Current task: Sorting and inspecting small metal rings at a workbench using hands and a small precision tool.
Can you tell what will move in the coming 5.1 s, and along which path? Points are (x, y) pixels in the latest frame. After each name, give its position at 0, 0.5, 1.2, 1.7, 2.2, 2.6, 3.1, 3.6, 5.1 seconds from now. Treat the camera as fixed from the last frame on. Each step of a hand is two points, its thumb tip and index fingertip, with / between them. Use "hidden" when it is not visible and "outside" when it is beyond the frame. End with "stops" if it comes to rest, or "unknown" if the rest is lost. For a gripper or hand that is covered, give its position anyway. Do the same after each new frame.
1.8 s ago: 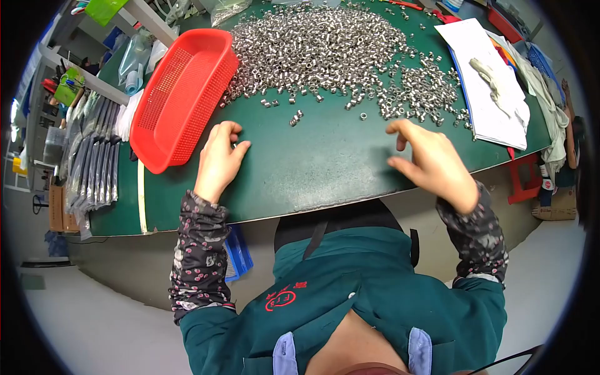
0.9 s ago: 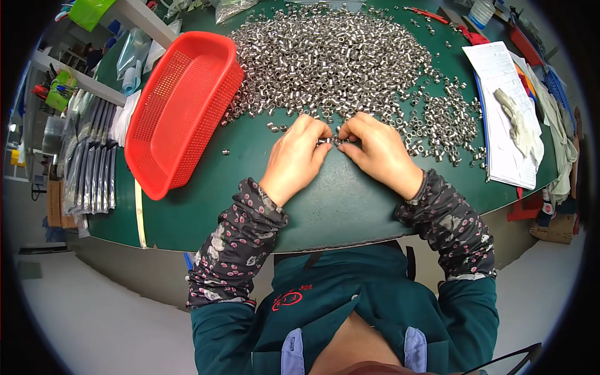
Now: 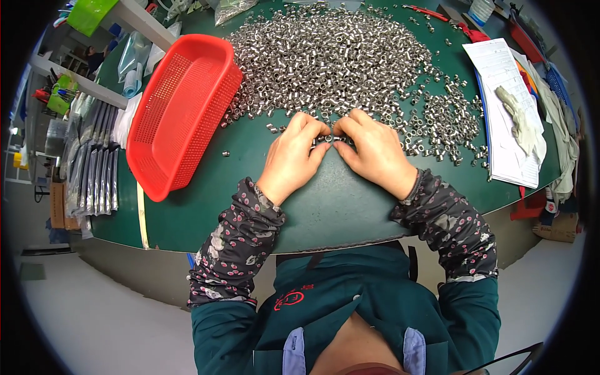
small bunch of metal rings: hidden hidden hidden hidden hidden hidden (335, 145) (328, 144) (320, 146)
left hand: (324, 146)/(325, 131) (324, 144)/(324, 132) (319, 135)/(317, 126) (311, 162)/(309, 147) (310, 138)/(311, 132) (313, 140)/(312, 135) (323, 148)/(322, 138) (318, 144)/(323, 123) (300, 138)/(309, 129)
right hand: (339, 146)/(341, 134) (347, 138)/(347, 130) (346, 149)/(343, 141) (363, 159)/(357, 146) (355, 142)/(352, 132) (350, 156)/(347, 143) (345, 156)/(345, 145) (332, 151)/(336, 137) (339, 142)/(332, 134)

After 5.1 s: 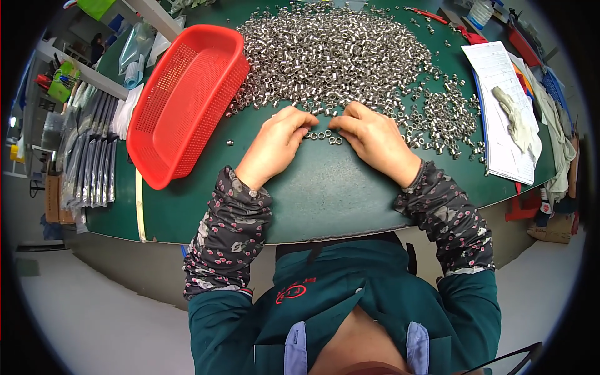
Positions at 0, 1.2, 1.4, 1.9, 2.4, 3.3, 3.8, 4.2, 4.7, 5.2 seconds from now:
left hand: (304, 130)/(313, 121) (248, 146)/(246, 138) (268, 136)/(264, 129) (285, 142)/(285, 130) (298, 146)/(302, 132) (315, 154)/(320, 132) (312, 158)/(312, 139) (315, 155)/(315, 138) (314, 155)/(314, 140) (313, 157)/(310, 142)
right hand: (342, 135)/(336, 127) (443, 237)/(448, 232) (407, 197)/(415, 188) (357, 127)/(357, 117) (365, 131)/(363, 123) (339, 151)/(332, 132) (338, 154)/(332, 136) stops

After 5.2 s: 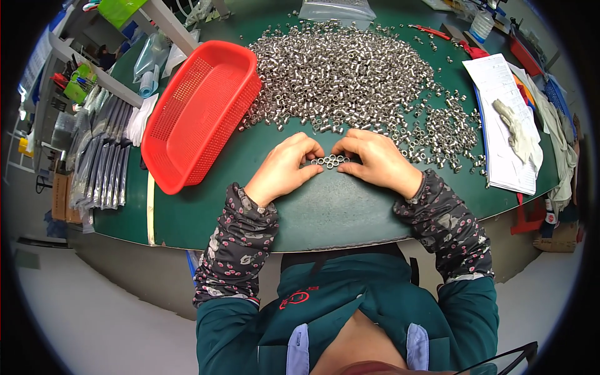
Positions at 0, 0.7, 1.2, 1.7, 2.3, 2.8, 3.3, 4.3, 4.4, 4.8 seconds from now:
small metal ring: hidden (311, 142) (299, 136) (301, 132) (297, 131) (289, 137) (278, 137) (280, 148) stops
left hand: (319, 171)/(318, 157) (311, 148)/(308, 140) (304, 140)/(300, 132) (302, 137)/(303, 129) (295, 135)/(304, 126) (280, 138)/(285, 130) (275, 131)/(275, 135) (279, 148)/(278, 150) stops

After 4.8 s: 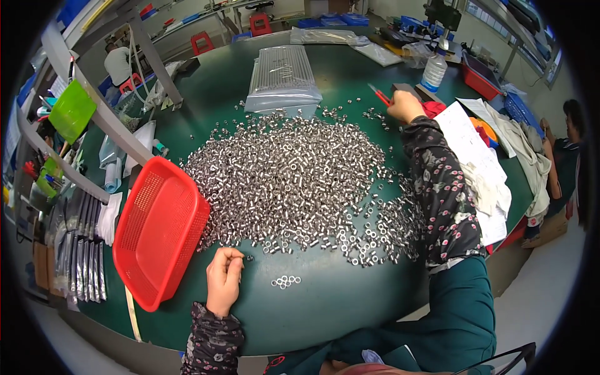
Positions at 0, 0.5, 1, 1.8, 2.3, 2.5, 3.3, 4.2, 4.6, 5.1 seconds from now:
red utility knife: (384, 98) (298, 206) (273, 259) (275, 260) (272, 258) (272, 257) (272, 258) (271, 261) stops
small metal ring: (240, 258) (240, 241) (234, 240) (243, 248) (242, 248) (243, 247) (243, 248) (242, 250) stops
left hand: (237, 259)/(238, 258) (231, 242)/(237, 238) (225, 241)/(233, 237) (233, 244)/(240, 242) (232, 241)/(241, 242) (232, 241)/(241, 241) (232, 240)/(241, 243) (234, 240)/(240, 249) stops
right hand: (388, 110)/(391, 105) (312, 211)/(307, 201) (285, 260)/(284, 251) (284, 262)/(284, 251) (284, 262)/(285, 249) (284, 261)/(287, 249) (288, 260)/(287, 249) (287, 262)/(286, 250) (288, 264)/(287, 252) (286, 267)/(286, 255)

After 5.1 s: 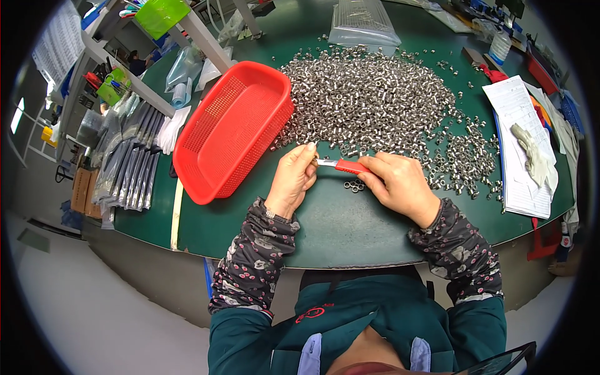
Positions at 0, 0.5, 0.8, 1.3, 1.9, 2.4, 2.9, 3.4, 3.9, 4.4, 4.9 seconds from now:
red utility knife: (351, 167) (350, 166) (351, 166) (350, 169) (352, 167) (355, 164) (359, 160) (357, 162) (356, 161) (362, 150) (365, 150)
small metal ring: (315, 160) (315, 160) (316, 160) (315, 164) (317, 166) (320, 169) (317, 158) (316, 153) (319, 158) (316, 155) (313, 148)
left hand: (309, 144)/(315, 159) (310, 144)/(314, 161) (309, 142)/(314, 163) (311, 142)/(313, 168) (316, 147)/(311, 171) (324, 153)/(313, 174) (312, 147)/(318, 162) (310, 150)/(312, 146) (312, 153)/(317, 152) (307, 146)/(318, 156) (305, 145)/(316, 143)
right hand: (360, 177)/(362, 166) (362, 177)/(363, 162) (363, 176)/(363, 162) (361, 178)/(362, 167) (366, 177)/(368, 162) (371, 173)/(367, 153) (373, 169)/(372, 152) (366, 170)/(370, 160) (365, 170)/(370, 161) (372, 162)/(376, 149) (374, 160)/(378, 149)

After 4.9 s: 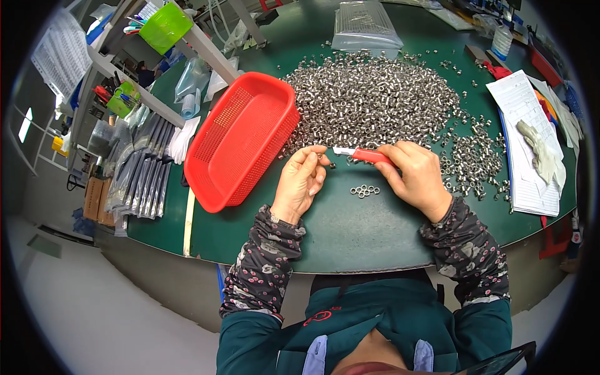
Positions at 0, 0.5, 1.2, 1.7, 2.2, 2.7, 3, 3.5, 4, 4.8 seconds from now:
red utility knife: (369, 156) (362, 166) (368, 153) (370, 154) (370, 154) (370, 153) (371, 154) (369, 153) (367, 166) (367, 193)
left hand: (311, 153)/(322, 150) (313, 155)/(321, 153) (314, 154)/(325, 159) (314, 153)/(325, 153) (313, 156)/(322, 150) (307, 153)/(316, 151) (303, 151)/(317, 153) (330, 174)/(325, 163) (356, 183)/(353, 172) (329, 161)/(332, 157)

